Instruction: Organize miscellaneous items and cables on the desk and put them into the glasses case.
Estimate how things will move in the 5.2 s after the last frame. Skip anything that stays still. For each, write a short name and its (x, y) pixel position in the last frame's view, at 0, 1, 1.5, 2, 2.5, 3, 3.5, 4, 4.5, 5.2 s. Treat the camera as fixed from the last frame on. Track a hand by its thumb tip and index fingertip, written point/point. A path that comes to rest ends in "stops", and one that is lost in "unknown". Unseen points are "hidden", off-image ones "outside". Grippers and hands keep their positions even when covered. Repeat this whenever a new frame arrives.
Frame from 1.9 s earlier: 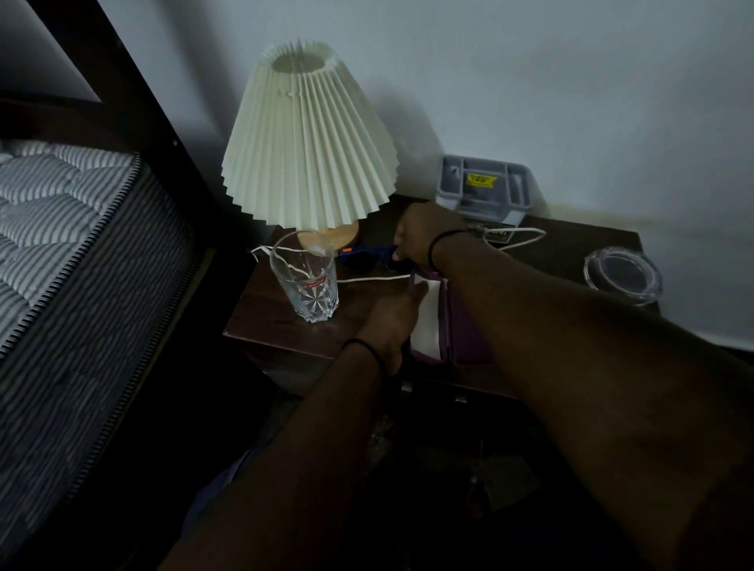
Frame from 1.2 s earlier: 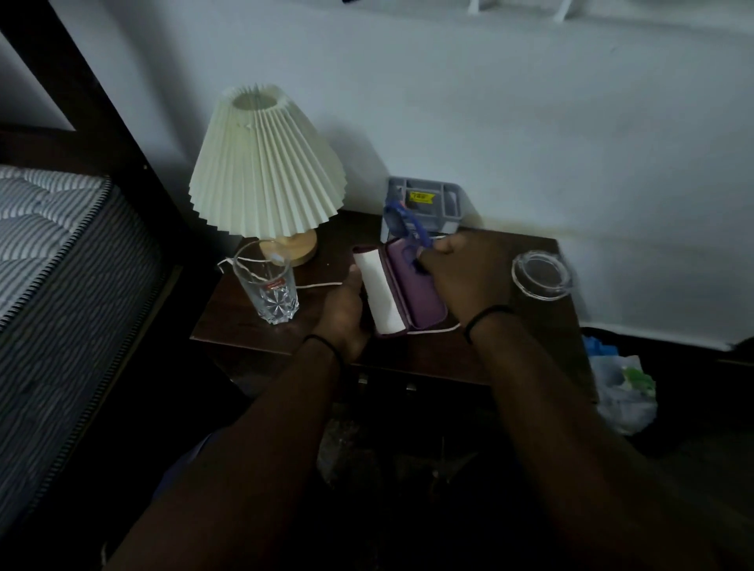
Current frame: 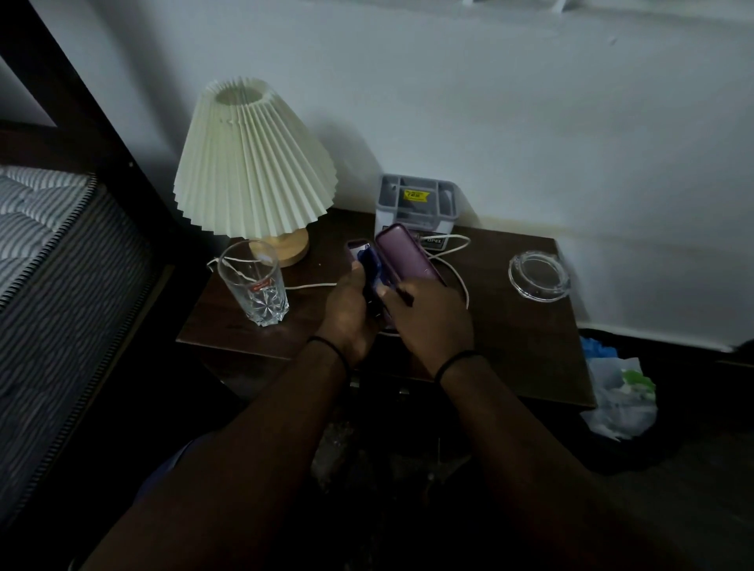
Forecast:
blue-framed sunglasses: (376, 273) (379, 278) (364, 281) (395, 288) (396, 284) (391, 283) (386, 280) hidden hidden hidden
purple glasses case: (395, 261) (393, 271) (384, 305) (395, 310) (408, 271) (403, 270) (399, 270) (391, 266) (387, 275) (362, 260)
left hand: (359, 265)/(381, 268) (361, 263)/(389, 270) (361, 264)/(385, 276) (378, 269)/(405, 285) (378, 269)/(408, 274) (372, 268)/(402, 271) (365, 265)/(390, 265) (382, 258)/(405, 265) (385, 264)/(396, 268) (343, 262)/(352, 271)
right hand: (383, 283)/(399, 307) (391, 282)/(394, 285) (400, 273)/(387, 262) (404, 274)/(406, 268) (407, 271)/(412, 261) (410, 260)/(414, 279) (439, 256)/(428, 252) (387, 279)/(395, 259) (391, 274)/(395, 292) (356, 265)/(376, 272)

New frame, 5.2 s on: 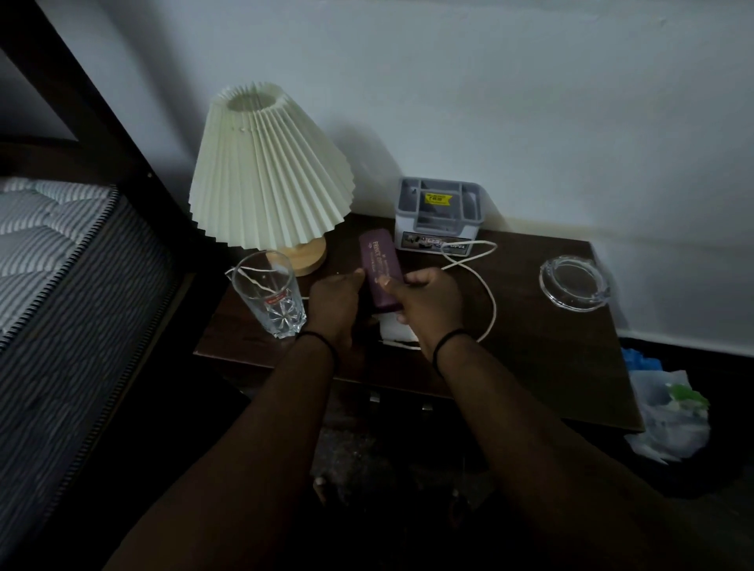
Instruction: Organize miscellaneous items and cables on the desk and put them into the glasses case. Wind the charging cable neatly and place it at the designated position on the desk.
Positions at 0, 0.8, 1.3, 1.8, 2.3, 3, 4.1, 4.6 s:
purple glasses case: (382, 270) (371, 241) (371, 241) (371, 253) stops
white charging cable: (457, 263) (457, 263) (457, 263) (457, 263) (457, 263) (460, 266) (471, 257) (474, 257)
left hand: (362, 271)/(371, 280) (353, 282)/(374, 269) (351, 279)/(366, 266) (359, 291)/(357, 296) (382, 309)/(378, 323) (351, 307)/(350, 310) (373, 279)/(363, 267) (393, 237)/(388, 237)
right hand: (375, 276)/(396, 281) (392, 255)/(396, 257) (380, 251)/(389, 256) (425, 274)/(425, 280) (449, 313)/(456, 318) (477, 326)/(474, 328) (505, 301)/(491, 292) (529, 300)/(521, 294)

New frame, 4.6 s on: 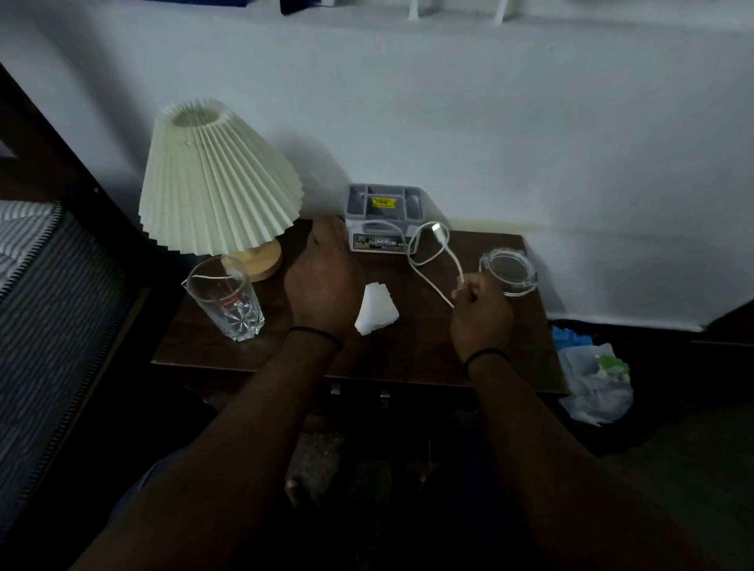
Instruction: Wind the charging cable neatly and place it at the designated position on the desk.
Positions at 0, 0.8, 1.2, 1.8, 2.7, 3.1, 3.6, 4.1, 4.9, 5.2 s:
white charging cable: (415, 252) (415, 283) (468, 252) (525, 268) (496, 411) (506, 444) (452, 312) (317, 436) (328, 361) (421, 307)
left hand: (337, 236)/(333, 237) (370, 180)/(382, 178) (433, 98)/(452, 107) outside/(445, 97) unknown
right hand: (465, 287)/(458, 282) (490, 302)/(492, 266) (494, 172)/(479, 181) (513, 122)/(495, 136) (442, 315)/(412, 329) (505, 300)/(457, 292) (453, 309)/(427, 301) (326, 521)/(291, 511) (449, 375)/(461, 371) (435, 327)/(407, 379)

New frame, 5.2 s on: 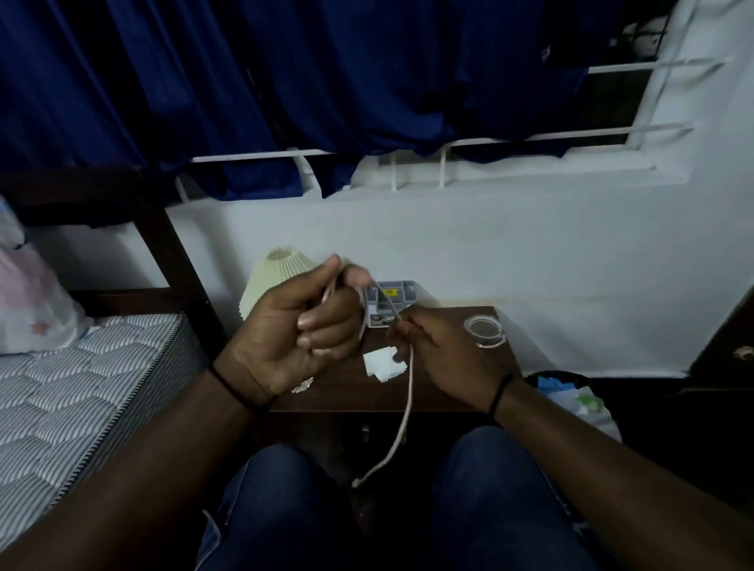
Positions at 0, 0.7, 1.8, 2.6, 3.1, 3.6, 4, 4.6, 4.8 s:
white charging cable: (395, 316) (349, 330) (332, 328) (381, 348) (379, 358) (382, 342) (431, 343) (433, 322) (432, 321)
left hand: (346, 261)/(373, 281) (350, 310)/(359, 324) (334, 286)/(355, 295) (399, 359)/(385, 368) (379, 325)/(375, 320) (374, 300)/(370, 339) (423, 325)/(424, 339) (424, 325)/(425, 330) (427, 321)/(421, 321)
right hand: (400, 322)/(390, 338) (386, 330)/(374, 331) (361, 371)/(348, 364) (382, 329)/(380, 326) (393, 312)/(385, 345) (391, 324)/(388, 324) (437, 324)/(430, 327) (440, 312)/(448, 305) (440, 316)/(441, 312)

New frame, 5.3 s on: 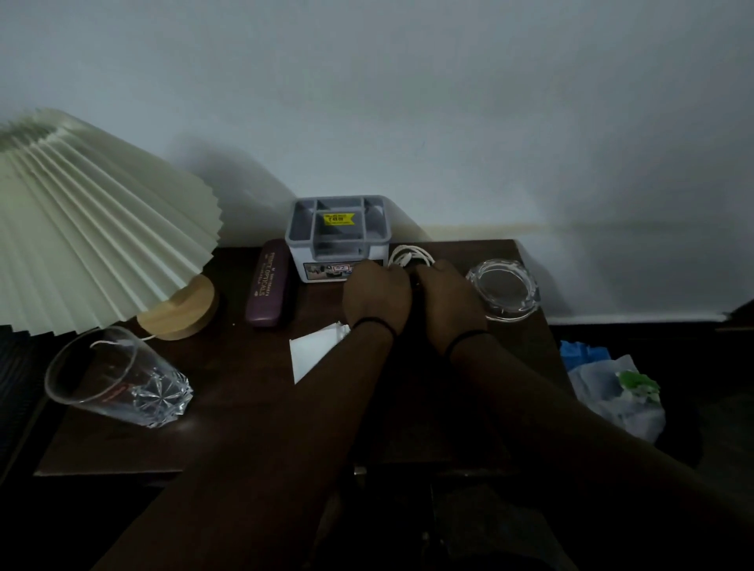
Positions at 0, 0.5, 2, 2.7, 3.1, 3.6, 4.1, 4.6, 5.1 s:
white charging cable: (411, 260) (411, 249) (406, 244) (406, 249) (412, 246) (409, 254) stops
left hand: (388, 265)/(386, 280) (383, 275)/(386, 290) (379, 279)/(380, 286) (374, 281)/(377, 288) (371, 281)/(376, 288) (370, 281)/(377, 290) (367, 277)/(373, 290) (358, 297)/(366, 315) (290, 334)/(297, 340)
right hand: (413, 282)/(408, 279) (406, 265)/(407, 257) (409, 255)/(405, 249) (401, 260)/(394, 247) (425, 236)/(428, 235) (434, 245)/(443, 248) (434, 239)/(437, 240) (475, 291)/(478, 299) (465, 329)/(472, 323)

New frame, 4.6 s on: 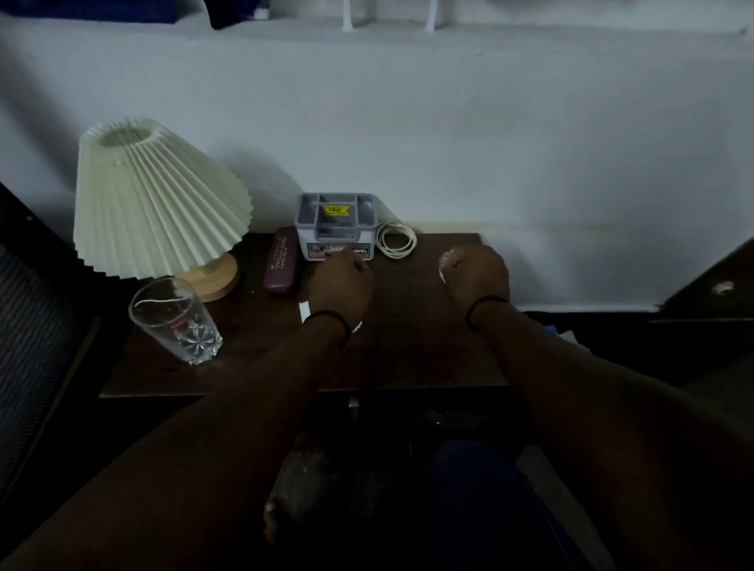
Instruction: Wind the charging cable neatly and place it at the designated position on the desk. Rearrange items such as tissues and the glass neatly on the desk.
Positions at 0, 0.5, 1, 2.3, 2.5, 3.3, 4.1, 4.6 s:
folded white tissues: (309, 312) (309, 312) (309, 312) (331, 310) (327, 305) (350, 285) (359, 218) (364, 218)
left hand: (357, 262)/(363, 276) (306, 289)/(309, 296) (291, 313)/(288, 318) (323, 296)/(323, 298) (324, 296)/(324, 295) (316, 279)/(323, 287) (323, 274)/(331, 284) (323, 275)/(330, 285)
right hand: (443, 262)/(446, 270) (436, 291)/(441, 288) (356, 297)/(362, 307) (339, 302)/(347, 285) (335, 292)/(357, 273) (353, 273)/(359, 274) (371, 193)/(372, 189) (369, 194)/(370, 189)

